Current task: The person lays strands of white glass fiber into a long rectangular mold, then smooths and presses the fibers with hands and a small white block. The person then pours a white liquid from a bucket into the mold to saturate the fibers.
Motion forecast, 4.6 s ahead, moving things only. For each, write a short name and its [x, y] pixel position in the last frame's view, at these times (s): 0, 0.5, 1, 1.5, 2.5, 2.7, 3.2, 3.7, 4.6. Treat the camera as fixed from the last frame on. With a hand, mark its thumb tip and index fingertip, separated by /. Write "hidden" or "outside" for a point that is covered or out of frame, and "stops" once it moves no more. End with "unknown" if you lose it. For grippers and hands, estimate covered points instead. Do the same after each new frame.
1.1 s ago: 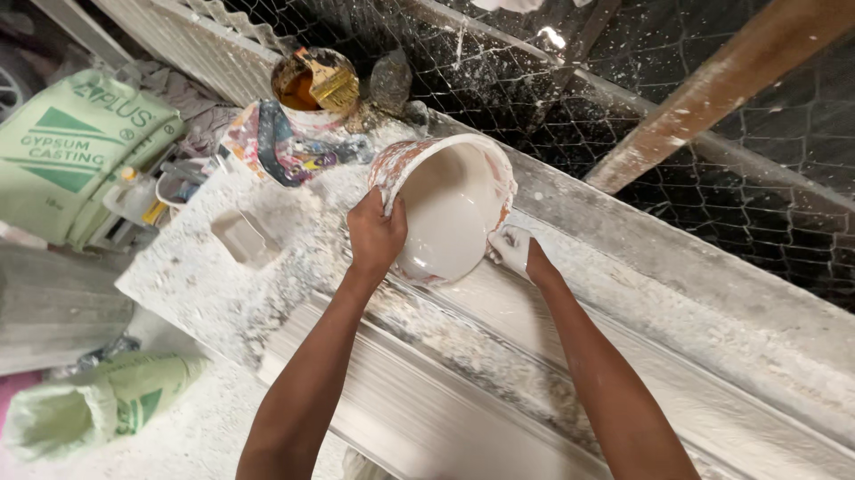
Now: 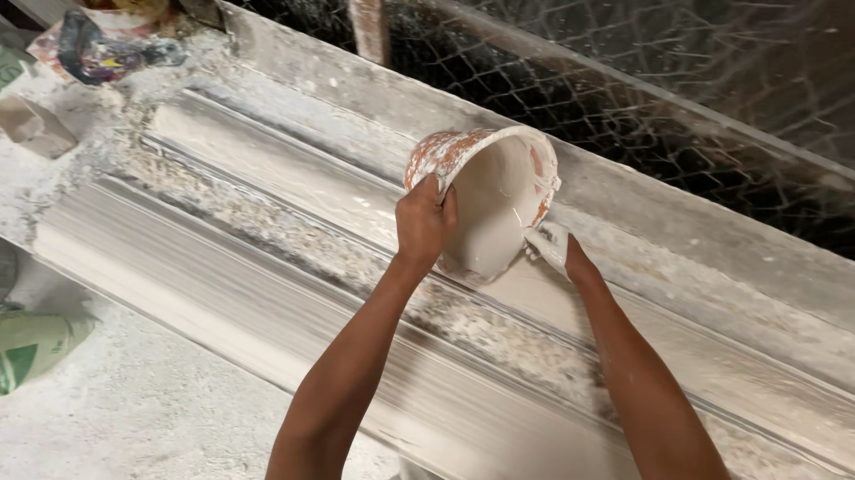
plaster-splattered orange bucket: [482, 201] [631, 272] [805, 344] outside outside outside outside outside [728, 312]
left hand: [449, 184]/[441, 194] [620, 266]/[613, 272] [825, 354]/[817, 359] outside outside outside outside outside [742, 336]/[737, 346]
right hand: [515, 225]/[514, 236] [651, 291]/[644, 298] [802, 359]/[788, 364] outside outside outside outside outside [736, 316]/[731, 330]

